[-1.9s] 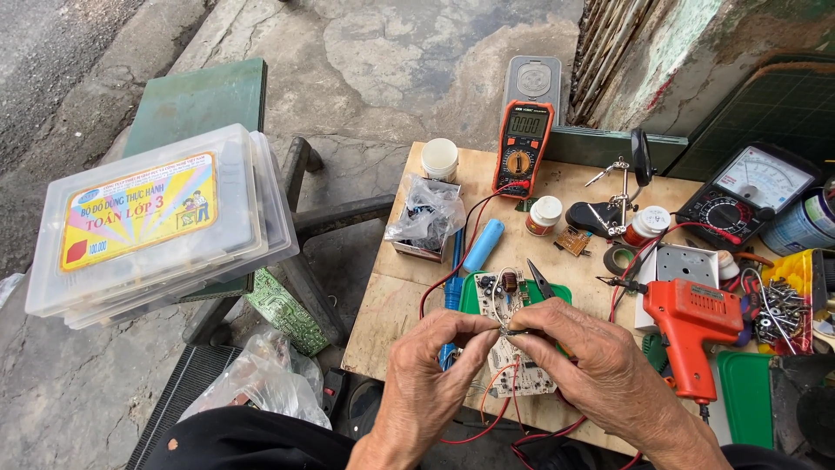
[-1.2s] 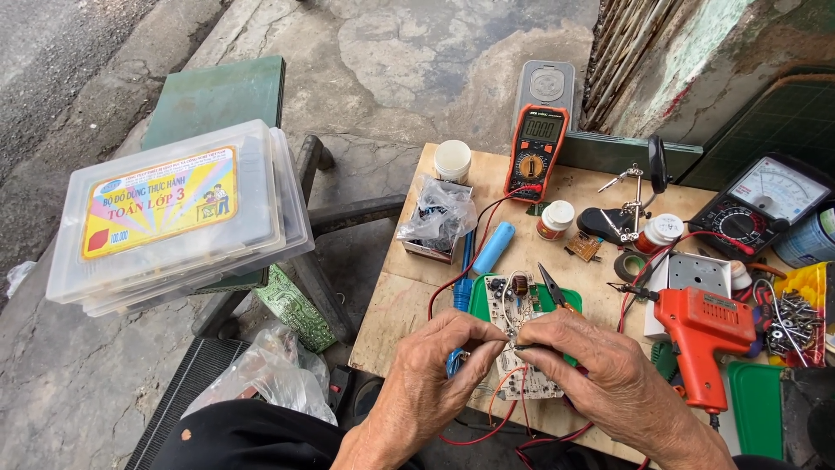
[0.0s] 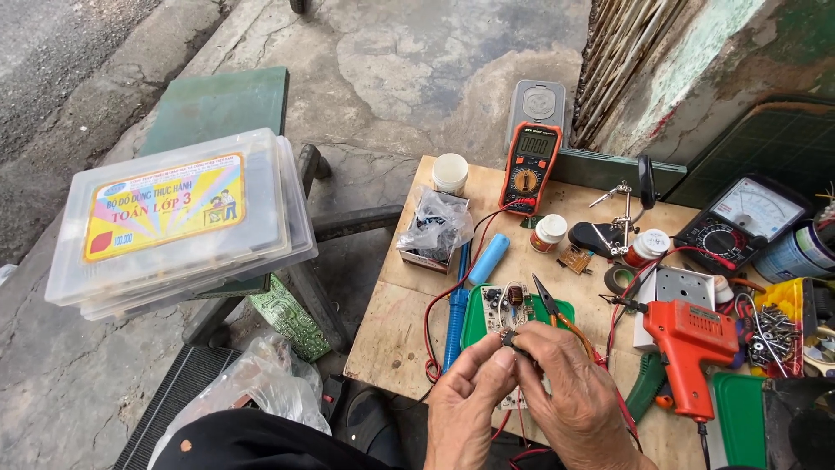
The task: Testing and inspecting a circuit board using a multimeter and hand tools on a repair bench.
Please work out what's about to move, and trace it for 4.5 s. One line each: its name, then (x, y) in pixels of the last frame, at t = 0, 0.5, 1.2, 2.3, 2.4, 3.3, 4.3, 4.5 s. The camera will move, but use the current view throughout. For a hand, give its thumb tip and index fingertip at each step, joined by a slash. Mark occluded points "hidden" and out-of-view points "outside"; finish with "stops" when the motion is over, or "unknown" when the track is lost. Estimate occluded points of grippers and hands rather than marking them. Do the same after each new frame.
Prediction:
small black electronic component: (509, 338) (480, 344) (474, 332) (471, 343) (471, 342) (474, 339) (477, 334) (480, 333)
left hand: (506, 357)/(502, 335) (475, 360)/(480, 331) (435, 330)/(460, 320) (460, 330)/(473, 322) (460, 330)/(472, 323) (463, 328)/(473, 321) stops
right hand: (517, 350)/(518, 335) (493, 374)/(480, 354) (488, 348)/(486, 346) (485, 359)/(478, 346) (485, 359)/(479, 346) (491, 357)/(482, 342) (495, 349)/(486, 333) (497, 348)/(490, 334)

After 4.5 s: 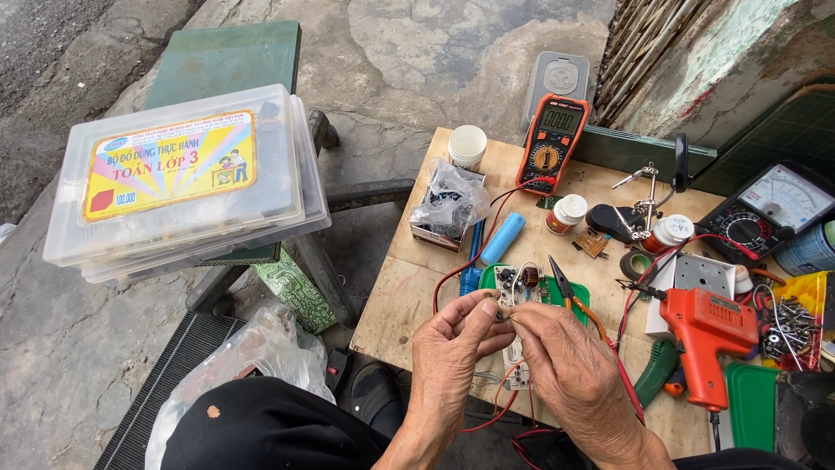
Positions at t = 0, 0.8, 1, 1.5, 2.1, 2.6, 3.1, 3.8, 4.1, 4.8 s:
small black electronic component: (504, 313) (512, 313) (512, 313) (503, 312) (492, 303) (493, 308) (513, 342) (519, 322) (516, 327) (525, 331)
left hand: (491, 304)/(498, 297) (500, 302)/(504, 301) (502, 303)/(503, 301) (490, 301)/(496, 291) (483, 305)/(489, 285) (482, 306)/(494, 285) (507, 328)/(504, 301) (509, 343)/(504, 317) (504, 340)/(499, 319) (509, 348)/(504, 333)
right hand: (521, 330)/(515, 315) (531, 322)/(526, 314) (531, 322)/(527, 316) (530, 329)/(527, 311) (539, 319)/(524, 306) (540, 314)/(523, 316) (520, 336)/(510, 323) (530, 324)/(526, 316) (527, 329)/(515, 318) (534, 324)/(518, 319)

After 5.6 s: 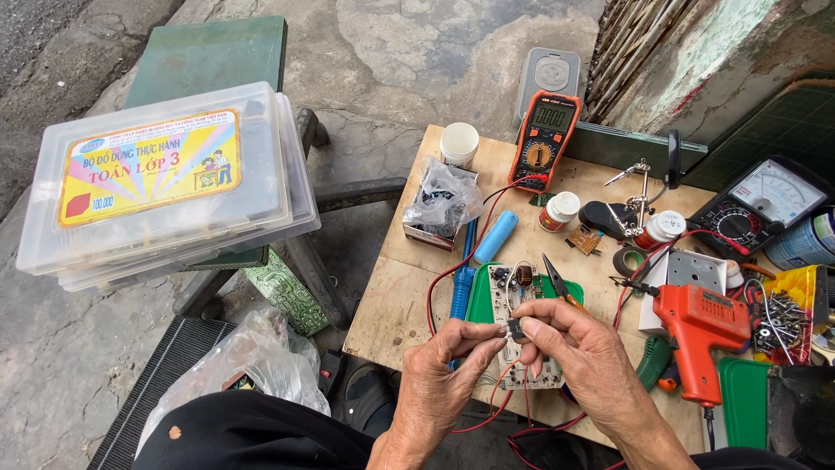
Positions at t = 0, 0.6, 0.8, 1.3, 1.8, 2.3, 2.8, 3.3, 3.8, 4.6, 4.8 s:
small black electronic component: (515, 330) (515, 321) (522, 306) (537, 307) stops
left hand: (501, 347)/(496, 337) (502, 319)/(509, 319) (504, 302)/(511, 312) (483, 342)/(479, 339) (497, 346)/(492, 340) (491, 347)/(495, 333) (493, 343)/(498, 331) stops
right hand: (528, 323)/(511, 317) (520, 324)/(515, 311) (527, 322)/(520, 296) (535, 318)/(530, 301) (530, 316)/(526, 299) (533, 319)/(527, 302) (534, 313)/(530, 296) (531, 315)/(530, 299) (534, 315)/(534, 294) stops

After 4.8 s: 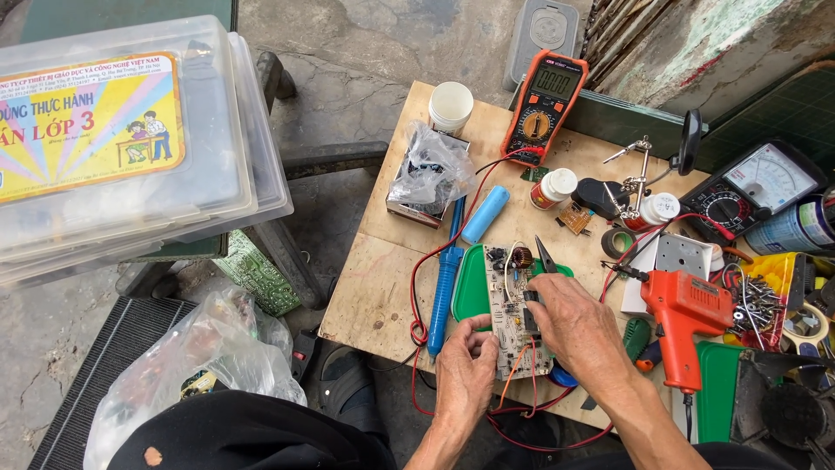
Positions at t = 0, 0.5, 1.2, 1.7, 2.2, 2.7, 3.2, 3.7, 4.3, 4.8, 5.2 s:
small black electronic component: (531, 296) (532, 294) (521, 301) (515, 298) (514, 301) stops
beige circuit board with wires: (517, 313) (517, 314) (498, 312) (503, 316) (496, 315) (495, 315) (499, 316) stops
left hand: (491, 335)/(493, 320) (512, 325)/(503, 304) (491, 320)/(496, 321) (507, 323)/(506, 329) (495, 318)/(500, 315) (493, 320)/(502, 313) (497, 321)/(504, 308) (496, 320)/(503, 311) (498, 320)/(505, 314) (498, 320)/(504, 308) (500, 322)/(507, 324)
right hand: (531, 307)/(533, 285) (532, 305)/(533, 284) (522, 311)/(522, 296) (516, 310)/(523, 299) (516, 310)/(517, 292) (515, 311)/(514, 297) (519, 313)/(515, 301) (517, 314)/(519, 307) (517, 314)/(517, 306) (520, 313)/(520, 308) (526, 305)/(527, 313)

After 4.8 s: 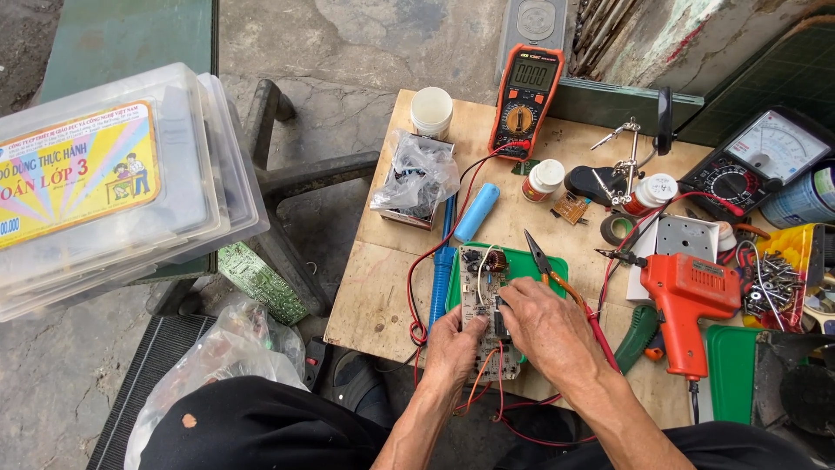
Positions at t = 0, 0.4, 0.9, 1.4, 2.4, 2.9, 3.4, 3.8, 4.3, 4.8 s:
small black electronic component: (501, 300) (502, 301) (503, 301) (500, 301) (500, 303) (500, 303) (501, 301) (502, 286) stops
left hand: (485, 316)/(492, 304) (486, 318)/(494, 319) (486, 316)/(497, 314) (483, 316)/(491, 312) (484, 324)/(489, 310) (486, 328)/(486, 311) (475, 301)/(480, 303) (479, 291)/(480, 301) (478, 294)/(481, 305) (467, 294)/(470, 304)
right hand: (504, 308)/(505, 302) (511, 300)/(513, 307) (525, 305)/(514, 308) (508, 304)/(506, 301) (504, 306)/(512, 314) (503, 307)/(512, 314) (504, 306)/(514, 314) (506, 289)/(499, 284) (508, 288)/(502, 286) (505, 277)/(500, 282)

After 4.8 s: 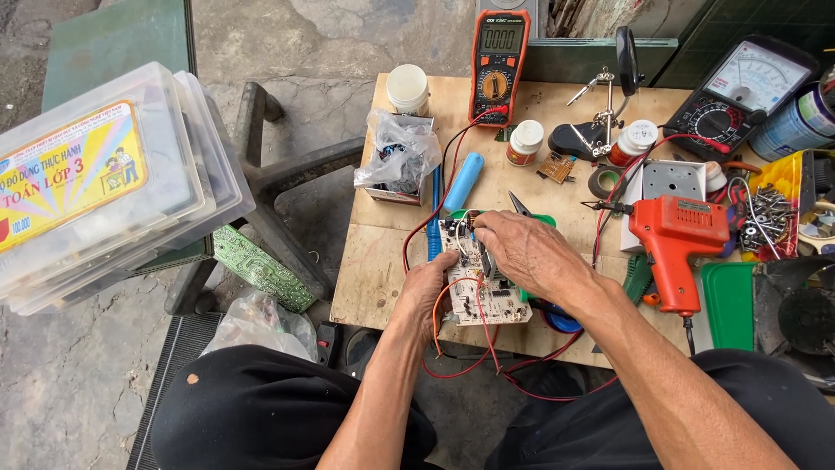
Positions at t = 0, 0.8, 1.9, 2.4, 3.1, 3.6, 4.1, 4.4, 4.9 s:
small black electronic component: (478, 234) (485, 252) (486, 258) (490, 236) (426, 245) (402, 249) (405, 243) (432, 252) (425, 262)
orange-handled needle-nose pliers: (522, 208) (522, 208) (522, 208) (522, 208) (525, 220) (572, 200) (500, 290) (506, 299) (492, 308)
left hand: (453, 257)/(459, 267) (464, 256)/(472, 265) (466, 266)/(478, 271) (434, 265)/(417, 243) (429, 242)/(426, 220) (411, 253)/(414, 235) (409, 263)/(405, 241) (432, 262)/(438, 247) (412, 264)/(419, 257)
right hand: (480, 228)/(477, 236) (490, 243)/(484, 246) (490, 265)/(474, 253) (489, 253)/(492, 229) (523, 242)/(544, 214) (565, 229)/(552, 204) (499, 309)/(487, 293) (507, 317)/(514, 281) (502, 327)/(501, 285)

